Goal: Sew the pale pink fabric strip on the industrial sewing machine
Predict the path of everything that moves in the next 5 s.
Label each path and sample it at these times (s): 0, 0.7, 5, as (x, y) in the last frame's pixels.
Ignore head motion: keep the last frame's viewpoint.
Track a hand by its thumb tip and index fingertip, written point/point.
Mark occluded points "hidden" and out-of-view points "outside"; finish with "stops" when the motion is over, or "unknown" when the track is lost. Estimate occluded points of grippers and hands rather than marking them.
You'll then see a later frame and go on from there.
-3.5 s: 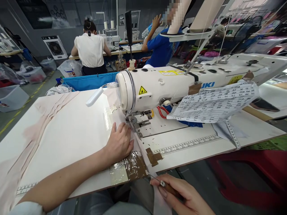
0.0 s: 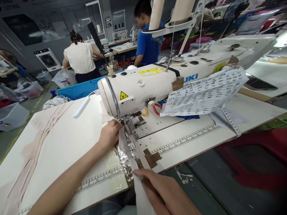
pale pink fabric strip: (134, 166) (130, 154) (134, 159)
wooden-handled awl: (143, 177) (133, 139) (145, 150)
left hand: (121, 126)/(122, 127) (122, 126)/(120, 128) (119, 133)/(123, 129)
right hand: (145, 183)/(132, 170) (136, 142)/(131, 135) (140, 154)/(138, 149)

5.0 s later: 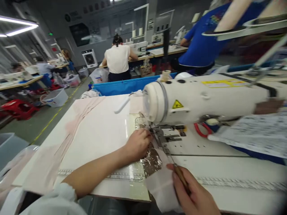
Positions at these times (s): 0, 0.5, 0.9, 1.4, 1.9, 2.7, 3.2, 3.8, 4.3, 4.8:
pale pink fabric strip: (161, 176) (162, 179) (161, 181) (161, 181) (160, 178) (147, 172) (152, 163) (151, 159) stops
wooden-handled awl: (179, 173) (176, 170) (175, 174) (174, 171) (171, 164) (158, 171) (168, 159) (163, 149) stops
left hand: (147, 141)/(152, 138) (148, 142)/(156, 140) (150, 144)/(156, 143) (149, 144)/(157, 144) (148, 144)/(155, 141) (151, 140)/(151, 141) (147, 133)/(150, 136) stops
right hand: (173, 175)/(168, 167) (172, 170)/(165, 165) (170, 171)/(162, 167) (171, 169)/(163, 167) (169, 164)/(162, 160) (158, 176)/(149, 162) (170, 161)/(164, 151) (166, 155)/(161, 147) (166, 156)/(162, 149) (167, 156)/(162, 149)

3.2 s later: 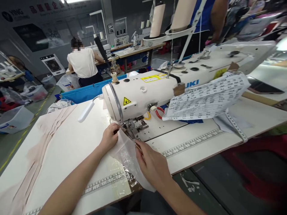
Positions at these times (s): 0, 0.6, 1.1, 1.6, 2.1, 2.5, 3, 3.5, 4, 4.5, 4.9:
pale pink fabric strip: (127, 155) (126, 152) (126, 152) (126, 151) (125, 151) (126, 151) (126, 151) (137, 168) (137, 170) (137, 164) (136, 163)
wooden-handled awl: (138, 147) (134, 139) (134, 138) (134, 138) (133, 138) (134, 138) (133, 138) (150, 174) (147, 169) (145, 162) (142, 159)
left hand: (120, 130)/(123, 132) (122, 130)/(123, 132) (122, 129)/(123, 131) (121, 130)/(123, 131) (122, 130)/(124, 131) (121, 130)/(123, 129) (118, 131)/(124, 132) (125, 140)/(130, 135) (126, 143)/(131, 135) (127, 145)/(130, 134) (128, 147)/(132, 137)
right hand: (139, 148)/(135, 141) (136, 144)/(133, 138) (137, 145)/(133, 140) (137, 145)/(134, 140) (136, 144)/(133, 139) (136, 144)/(133, 139) (136, 143)/(133, 139) (157, 178)/(148, 175) (155, 174)/(146, 165) (153, 167)/(144, 160) (150, 166)/(142, 159)

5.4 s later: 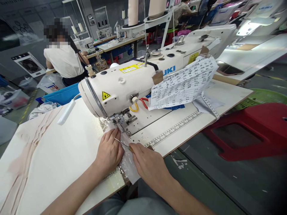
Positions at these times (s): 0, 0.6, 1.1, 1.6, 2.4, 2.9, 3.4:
pale pink fabric strip: (127, 155) (121, 149) (122, 146) (124, 144) (123, 141) (117, 133) (100, 122)
wooden-handled awl: (130, 148) (126, 144) (133, 147) (142, 146) (142, 147) (136, 145) (121, 139)
left hand: (120, 142)/(122, 132) (113, 136)/(116, 126) (118, 141)/(120, 131) (120, 143)/(121, 132) (121, 144)/(122, 133) (119, 140)/(119, 129) (115, 137)/(116, 129)
right hand: (137, 152)/(130, 148) (132, 148)/(126, 144) (136, 149)/(130, 145) (141, 147)/(137, 143) (140, 148)/(136, 143) (134, 146)/(130, 139) (121, 143)/(118, 138)

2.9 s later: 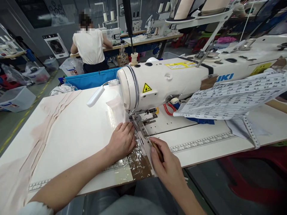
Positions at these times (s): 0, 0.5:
pale pink fabric strip: (135, 130) (119, 115)
wooden-handled awl: (156, 148) (139, 137)
right hand: (153, 148)/(149, 139) (138, 141)/(135, 135)

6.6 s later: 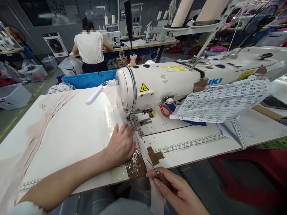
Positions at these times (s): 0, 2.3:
pale pink fabric strip: (146, 160) (144, 152)
left hand: (135, 142)/(135, 132) (130, 137)/(133, 128)

